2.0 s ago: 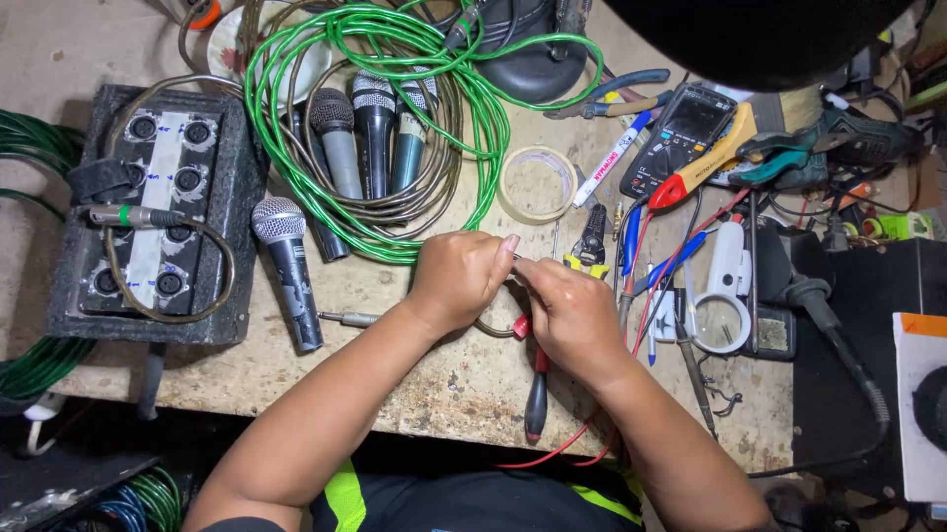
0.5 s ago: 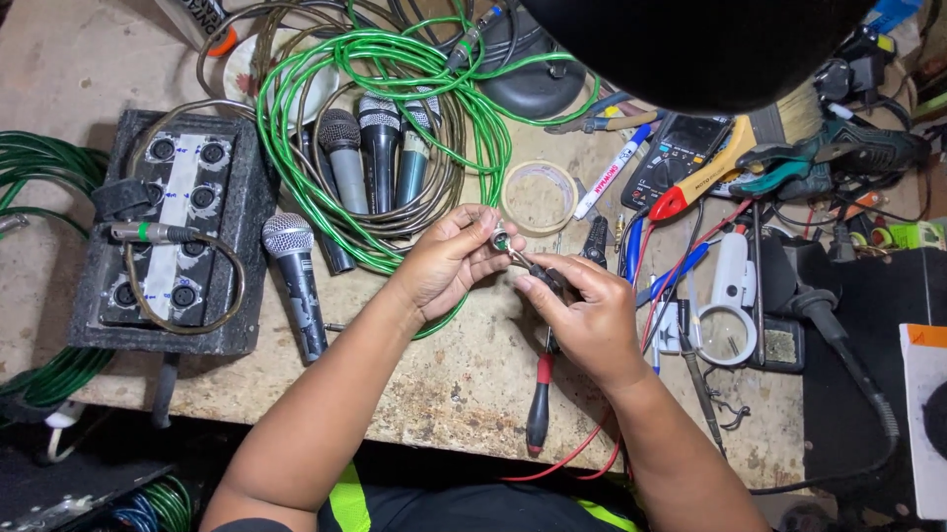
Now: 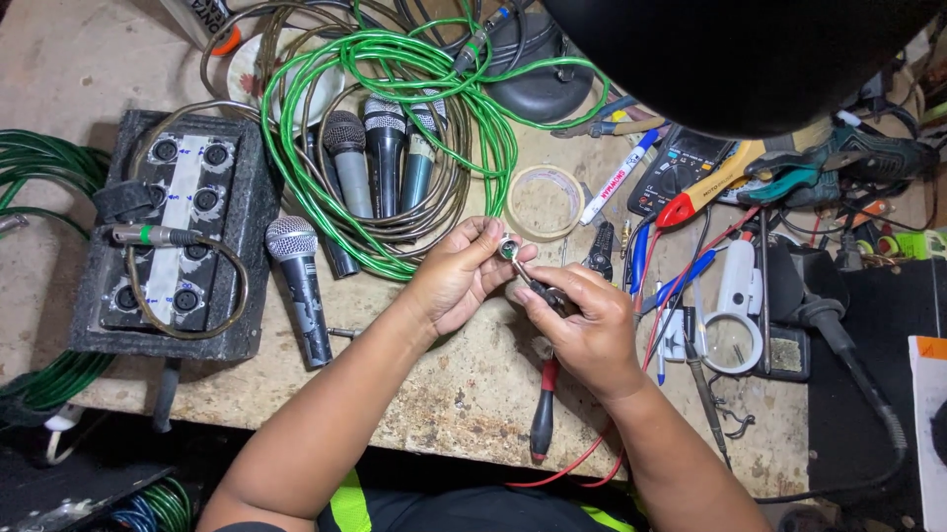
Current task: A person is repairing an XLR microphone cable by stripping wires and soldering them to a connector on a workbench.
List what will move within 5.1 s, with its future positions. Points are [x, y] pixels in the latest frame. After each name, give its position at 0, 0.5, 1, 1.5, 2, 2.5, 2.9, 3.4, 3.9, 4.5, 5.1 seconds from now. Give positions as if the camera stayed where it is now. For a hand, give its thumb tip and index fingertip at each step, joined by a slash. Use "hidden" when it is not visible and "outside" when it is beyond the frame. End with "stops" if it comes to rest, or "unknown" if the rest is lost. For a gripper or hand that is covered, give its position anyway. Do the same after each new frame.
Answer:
brown cable with red boot and XLR insert: [539, 287] [547, 277] [530, 282] [530, 283] [510, 286] [511, 286] [507, 328] [483, 412] [504, 434] [382, 403] [387, 384]
silver XLR connector shell: [506, 248] [522, 254] [522, 261] [521, 263] [517, 243] [514, 247] [499, 275] [459, 374] [472, 462] [505, 419] [511, 419]
thin black pick tool: hidden hidden hidden hidden hidden hidden hidden hidden hidden [564, 395] [530, 437]
left hand: [497, 220]/[501, 228] [526, 256]/[530, 229] [521, 261]/[518, 243] [522, 260]/[520, 244] [524, 250]/[523, 219] [524, 257]/[523, 232] [479, 310]/[527, 259] [483, 386]/[460, 370] [484, 472]/[462, 471] [506, 430]/[490, 421] [498, 416]/[496, 413]
right hand: [521, 288]/[524, 271] [538, 277]/[545, 267] [531, 287]/[527, 280] [527, 291]/[526, 284] [540, 285]/[537, 257] [555, 266]/[542, 255] [533, 285]/[527, 276] [489, 397]/[476, 392] [496, 503]/[480, 478] [573, 414]/[566, 403] [547, 449]/[526, 438]

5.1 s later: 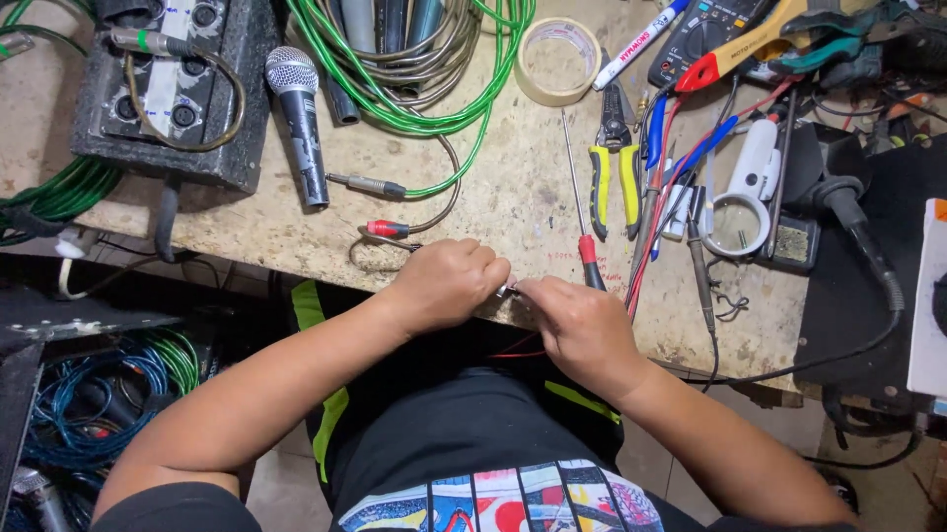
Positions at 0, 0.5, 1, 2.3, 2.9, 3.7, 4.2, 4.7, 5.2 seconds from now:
brown cable with red boot and XLR insert: [385, 233] [387, 218] [385, 214] [432, 170] [532, 173] [547, 105] [543, 109] stops
silver XLR connector shell: [505, 290] [504, 268] hidden [516, 199] [509, 167] stops
thin black pick tool: [521, 293] hidden hidden [560, 156] hidden hidden hidden hidden hidden
left hand: [492, 276]/[489, 275] [511, 253]/[491, 258] [504, 259]/[485, 259] [441, 202]/[461, 177] [525, 45]/[525, 34] [531, 55]/[521, 55] [526, 60]/[524, 72] [528, 49]/[524, 49] [524, 59]/[525, 55]
right hand: [536, 301]/[516, 291] [532, 272]/[521, 267] [516, 289]/[498, 269] [514, 211]/[513, 192] [527, 148]/[523, 113] [563, 101]/[546, 109] [558, 107]/[540, 111] [555, 112]/[548, 109] [536, 121]/[540, 108]

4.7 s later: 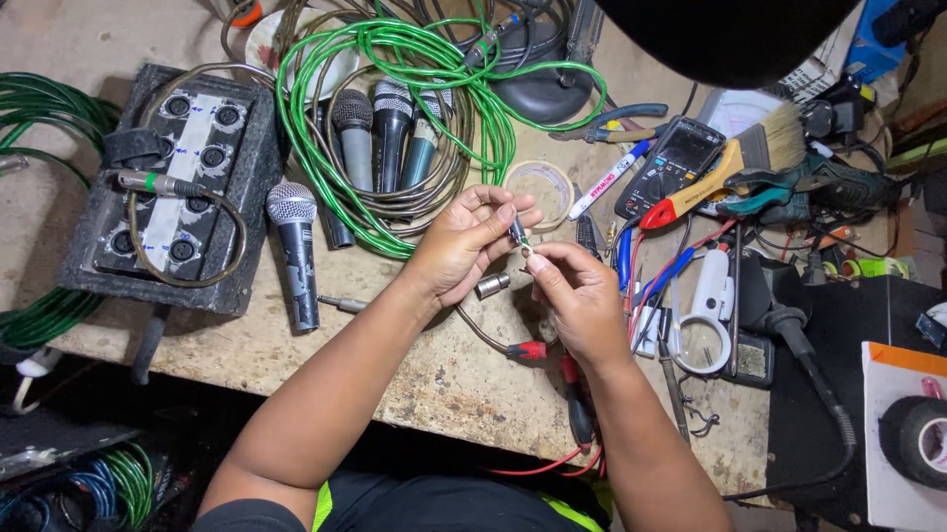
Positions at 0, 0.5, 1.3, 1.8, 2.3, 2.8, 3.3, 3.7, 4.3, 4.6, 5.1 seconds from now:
brown cable with red boot and XLR insert: [525, 248] [521, 251] [526, 251] [534, 252] [535, 252] [525, 255] [525, 249] [525, 250] [530, 248] [528, 247] [546, 256]
left hand: [512, 203]/[507, 198] [507, 208]/[508, 201] [520, 220]/[518, 203] [532, 238]/[529, 213] [530, 238]/[527, 214] [529, 226]/[521, 204] [515, 213]/[518, 208] [512, 211]/[512, 204] [514, 212]/[515, 208] [515, 209]/[518, 205] [535, 234]/[530, 210]
right hand: [536, 258]/[530, 254] [520, 268]/[524, 257] [530, 259]/[531, 250] [528, 260]/[533, 252] [529, 260]/[535, 254] [526, 262]/[531, 253] [526, 266]/[532, 256] [529, 263]/[534, 253] [537, 257]/[538, 249] [534, 256]/[535, 247] [530, 256]/[545, 232]

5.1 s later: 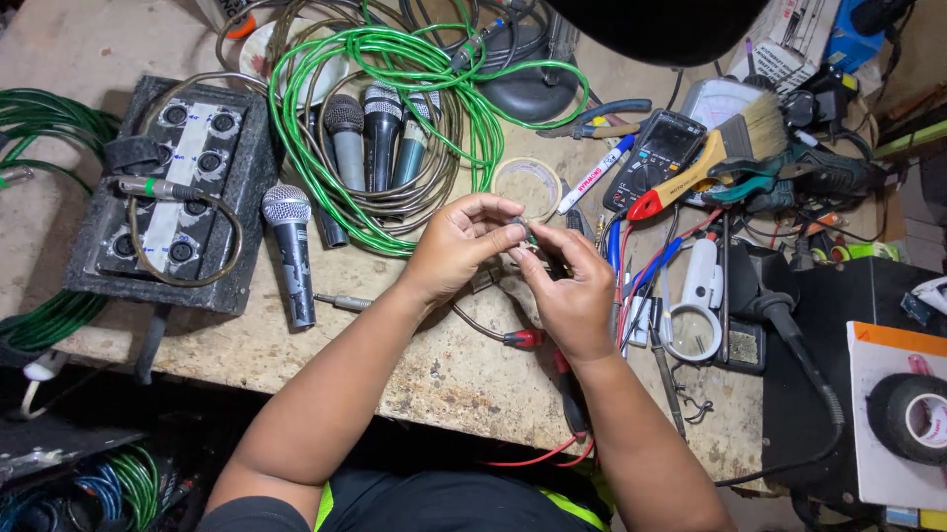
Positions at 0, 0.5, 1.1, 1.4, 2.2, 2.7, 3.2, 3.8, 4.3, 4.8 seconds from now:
brown cable with red boot and XLR insert: [533, 248] [540, 240] [533, 243] [574, 274] [585, 272] [621, 294] [590, 308] [581, 310] stops
brown cable with green-banded XLR connector: [155, 188] [155, 188] [155, 188] [155, 188] [155, 188] [155, 188] [154, 176] [153, 162] [159, 169] [175, 182]
left hand: [521, 227]/[516, 205] [496, 198]/[504, 199] [529, 246]/[526, 222] [409, 161]/[409, 146] [337, 199]/[365, 172] [334, 255]/[359, 198] [143, 89]/[157, 45] [140, 189]/[165, 159] [172, 187]/[209, 148] [360, 312]/[351, 297]
right hand: [516, 248]/[530, 224] [547, 237]/[540, 224] [538, 240]/[526, 223] [595, 218]/[589, 208] [600, 219]/[594, 206] [697, 227]/[679, 218] [638, 229]/[626, 222] [613, 232]/[612, 221] [604, 230]/[606, 222] [598, 233]/[592, 222]

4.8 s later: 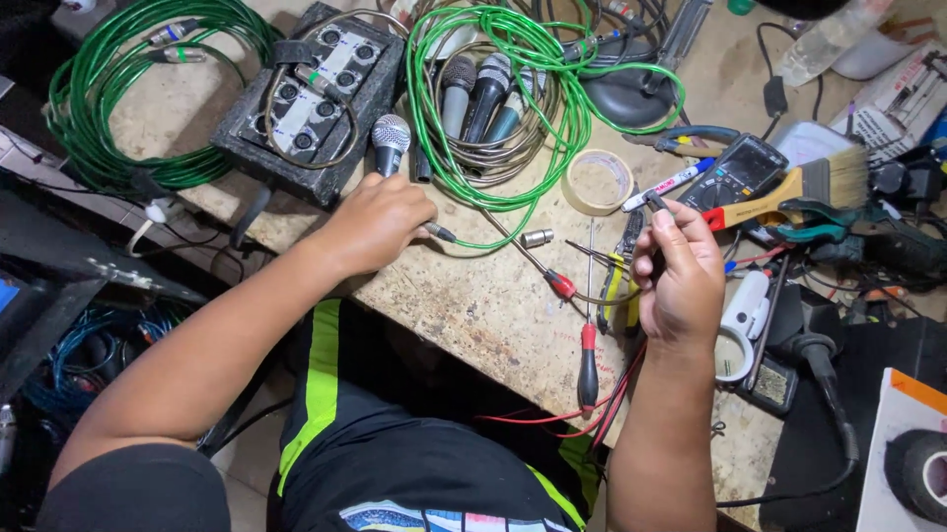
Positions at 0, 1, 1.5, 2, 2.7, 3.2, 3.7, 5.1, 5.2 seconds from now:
brown cable with red boot and XLR insert: [618, 300] [616, 303] [535, 294] [507, 365] stops
brown cable with green-banded XLR connector: [323, 83] [323, 83] [320, 89] [454, 171] [611, 219] [625, 217] [609, 233] [601, 208] [602, 206]
left hand: [427, 238]/[424, 223] [402, 220]/[402, 199] [286, 96]/[319, 84] [457, 193]/[468, 165] [604, 204]/[638, 195] [599, 223]/[616, 205] [612, 229]/[626, 215] [603, 190]/[600, 174] [601, 190]/[599, 173]
right hand: [665, 213]/[662, 204] [666, 219]/[660, 211] [506, 338]/[496, 297] [495, 299]/[495, 254] [610, 214]/[592, 180] [619, 229]/[623, 204] [609, 231]/[595, 211] [601, 216]/[614, 210] [591, 214]/[614, 207]

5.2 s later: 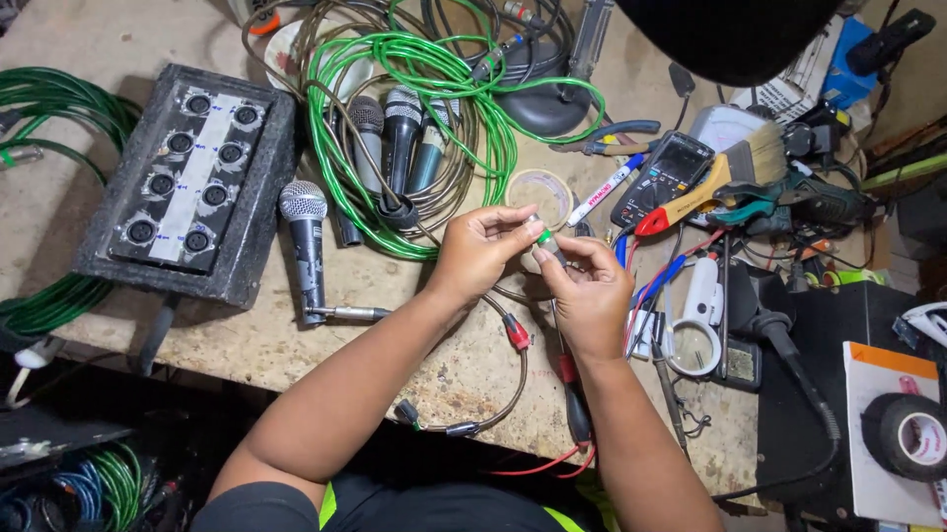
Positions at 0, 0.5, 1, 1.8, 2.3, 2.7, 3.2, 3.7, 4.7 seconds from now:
left hand: [539, 224]/[533, 204] [538, 226]/[528, 215] [533, 221]/[519, 218] [532, 218]/[522, 207] [536, 219]/[532, 219] [543, 224]/[530, 221] [521, 199]/[503, 191] [516, 204]/[534, 203] [541, 222]/[541, 220]

